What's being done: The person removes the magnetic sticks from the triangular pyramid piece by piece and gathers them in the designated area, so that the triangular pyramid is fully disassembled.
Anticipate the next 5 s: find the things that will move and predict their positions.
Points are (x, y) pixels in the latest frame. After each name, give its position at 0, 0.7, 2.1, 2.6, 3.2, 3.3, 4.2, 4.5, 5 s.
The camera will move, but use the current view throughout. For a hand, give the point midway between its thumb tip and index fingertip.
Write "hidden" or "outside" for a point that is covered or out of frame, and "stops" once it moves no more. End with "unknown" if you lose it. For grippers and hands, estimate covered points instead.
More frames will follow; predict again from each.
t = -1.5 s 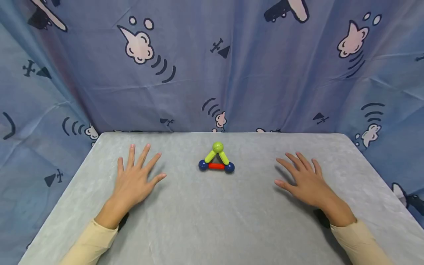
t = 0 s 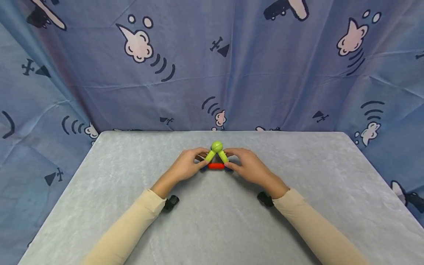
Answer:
green magnetic ball: (217, 146) (217, 161) (222, 165) (222, 164) (222, 164) (222, 164) (235, 154) (242, 152) (255, 153)
lime magnetic stick: (223, 157) (224, 169) hidden hidden hidden hidden (228, 173) stops
lime magnetic stick: (210, 156) (211, 170) (214, 174) stops
red and blue magnetic triangle base: (216, 164) (217, 177) (220, 180) stops
left hand: (217, 157) (219, 171) (223, 175) stops
right hand: (231, 158) (230, 171) (225, 166) (226, 165) (225, 166) (225, 166) (238, 154) (246, 151) (259, 152)

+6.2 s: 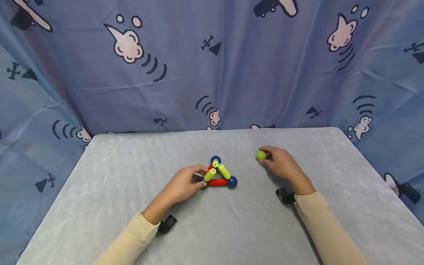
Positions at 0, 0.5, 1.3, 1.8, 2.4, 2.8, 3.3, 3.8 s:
right hand: (266, 155) (266, 155) (266, 155) (266, 155) (266, 154) (265, 150) (260, 152) (245, 161)

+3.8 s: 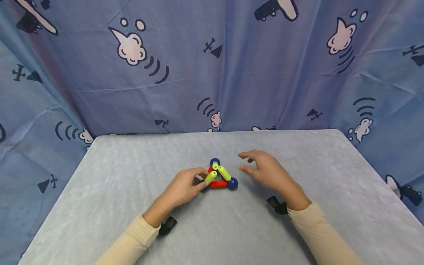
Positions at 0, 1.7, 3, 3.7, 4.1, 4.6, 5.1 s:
lime magnetic stick: (225, 174) (226, 173) (235, 173) (249, 181) (252, 181) (263, 175) (272, 169)
right hand: (246, 162) (233, 174) (243, 175) (256, 183) (260, 182) (272, 177) (280, 171)

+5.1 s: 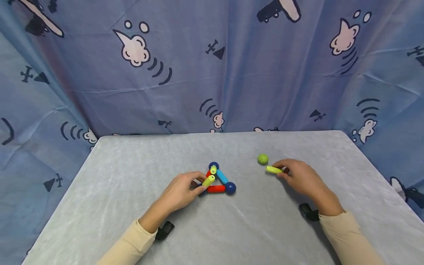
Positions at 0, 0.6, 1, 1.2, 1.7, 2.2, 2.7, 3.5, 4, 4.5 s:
lime magnetic stick: (213, 169) (213, 169) (213, 169) (213, 169) (213, 169) (213, 169) (213, 170) (213, 168) (212, 167) (214, 161)
right hand: (282, 172) (285, 172) (285, 173) (285, 173) (281, 169) (238, 169) (221, 171) (219, 171) (218, 169) (220, 165)

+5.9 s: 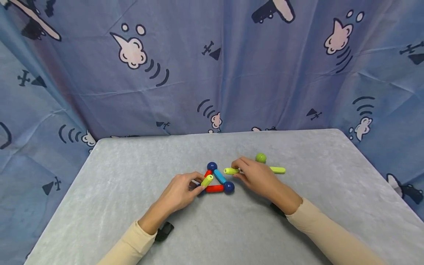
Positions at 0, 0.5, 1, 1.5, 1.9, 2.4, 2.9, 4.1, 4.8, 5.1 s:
lime magnetic stick: (231, 171) (242, 178) (251, 182) (261, 178) (274, 171) (279, 173) stops
right hand: (240, 173) (250, 180) (260, 185) (270, 180) (283, 173) (288, 173) stops

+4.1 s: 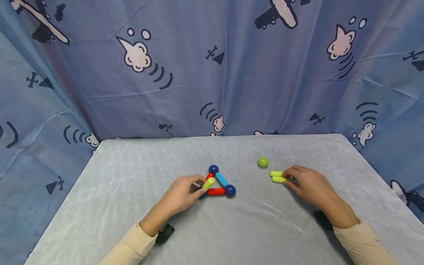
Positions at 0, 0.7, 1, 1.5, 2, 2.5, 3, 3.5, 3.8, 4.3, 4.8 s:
right hand: (290, 181) (289, 181) (289, 180) (277, 180) (242, 179) (218, 184) (219, 188) (220, 188) (222, 188) stops

